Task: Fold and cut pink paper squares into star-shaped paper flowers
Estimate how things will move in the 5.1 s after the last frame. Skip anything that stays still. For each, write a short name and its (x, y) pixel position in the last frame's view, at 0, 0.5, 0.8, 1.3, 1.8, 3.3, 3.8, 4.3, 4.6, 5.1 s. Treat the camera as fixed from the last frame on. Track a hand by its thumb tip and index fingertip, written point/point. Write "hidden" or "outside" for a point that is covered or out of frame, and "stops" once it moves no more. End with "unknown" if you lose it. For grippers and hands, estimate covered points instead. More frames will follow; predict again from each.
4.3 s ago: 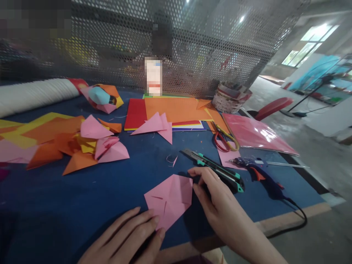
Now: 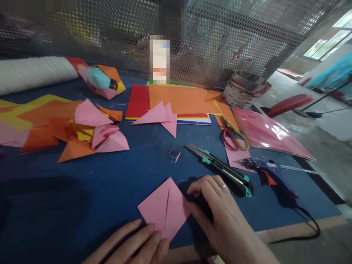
folded pink origami paper: (166, 210) (166, 210) (166, 210) (168, 216) (162, 171) (155, 162) (147, 165) (162, 144) stops
right hand: (194, 200)/(190, 200) (176, 222)/(180, 197) (188, 207)/(185, 197) (178, 213)/(186, 212) (173, 166)/(172, 160) (162, 164)/(171, 169) (164, 168)/(171, 173) (166, 149)/(171, 153) (169, 152)/(175, 161) (173, 156)/(178, 164)

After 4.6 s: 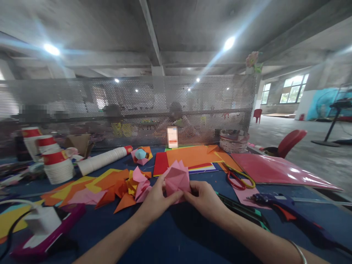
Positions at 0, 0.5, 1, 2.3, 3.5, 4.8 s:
folded pink origami paper: (177, 184) (176, 185) (178, 184) (183, 183) (184, 187) (184, 186)
left hand: (183, 191)/(175, 178) (177, 188)/(176, 184) (177, 184)/(174, 178) (175, 188)/(179, 172) (177, 189)/(183, 182) (178, 188)/(181, 186)
right hand: (184, 192)/(189, 200) (187, 195)/(191, 200) (183, 184)/(184, 189) (184, 185)/(182, 186) (181, 188)/(187, 195) (180, 188)/(179, 190)

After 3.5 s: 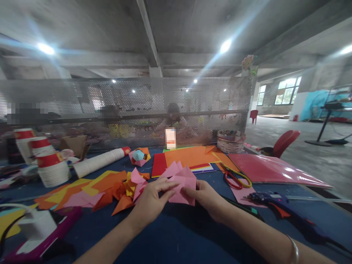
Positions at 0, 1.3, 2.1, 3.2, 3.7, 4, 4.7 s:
folded pink origami paper: (182, 187) (182, 187) (182, 186) (182, 191) (182, 189) (181, 189) (179, 195)
left hand: (175, 189)/(181, 183) (176, 189)/(179, 187) (176, 189)/(180, 186) (175, 191)/(179, 175) (175, 188)/(178, 189) (174, 188)/(177, 193) (173, 189)/(175, 196)
right hand: (180, 188)/(185, 195) (179, 188)/(178, 190) (180, 184)/(180, 192) (180, 189)/(182, 191) (180, 189)/(181, 191) (180, 188)/(181, 189) (178, 195)/(181, 202)

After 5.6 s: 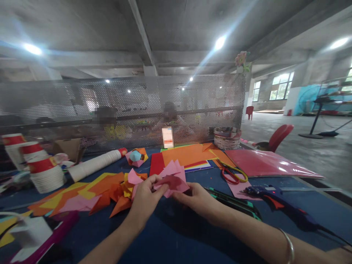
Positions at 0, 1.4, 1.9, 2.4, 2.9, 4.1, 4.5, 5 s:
folded pink origami paper: (173, 185) (171, 194) (169, 196) (170, 192) (168, 189) (174, 189) (174, 191) (173, 194)
left hand: (169, 183)/(168, 184) (172, 186)/(175, 188) (168, 188)/(173, 190) (173, 191)/(174, 188) unknown
right hand: (173, 194)/(173, 197) (179, 196)/(179, 198) (177, 197)/(178, 200) (178, 192)/(179, 197) (178, 195)/(172, 196) (182, 188)/(179, 191) (180, 187)/(177, 189) (182, 190)/(177, 185)

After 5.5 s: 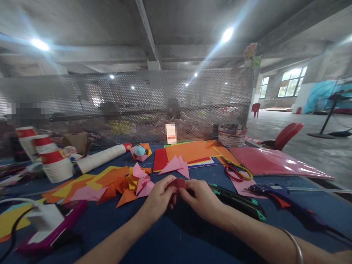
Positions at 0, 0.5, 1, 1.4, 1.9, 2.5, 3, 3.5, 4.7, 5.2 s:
folded pink origami paper: (178, 186) (176, 181) (177, 181) (177, 182) (177, 179) (176, 178) (175, 183) (175, 184) (175, 183) (177, 177)
left hand: (178, 186)/(181, 188) (178, 183)/(177, 185) (178, 184)/(178, 186) (180, 184)/(179, 186) (174, 178)/(173, 176) (173, 177)/(173, 176) (179, 181)/(179, 182) (178, 178)/(179, 179) (178, 183)/(178, 182) (173, 179)/(172, 177)
right hand: (181, 188)/(182, 199) (183, 184)/(185, 192) (183, 182)/(185, 189) (182, 184)/(181, 191) (182, 183)/(189, 191) (182, 185)/(186, 187) (181, 188)/(186, 199) (181, 189)/(184, 200) (183, 187)/(188, 196) (183, 185)/(187, 187)

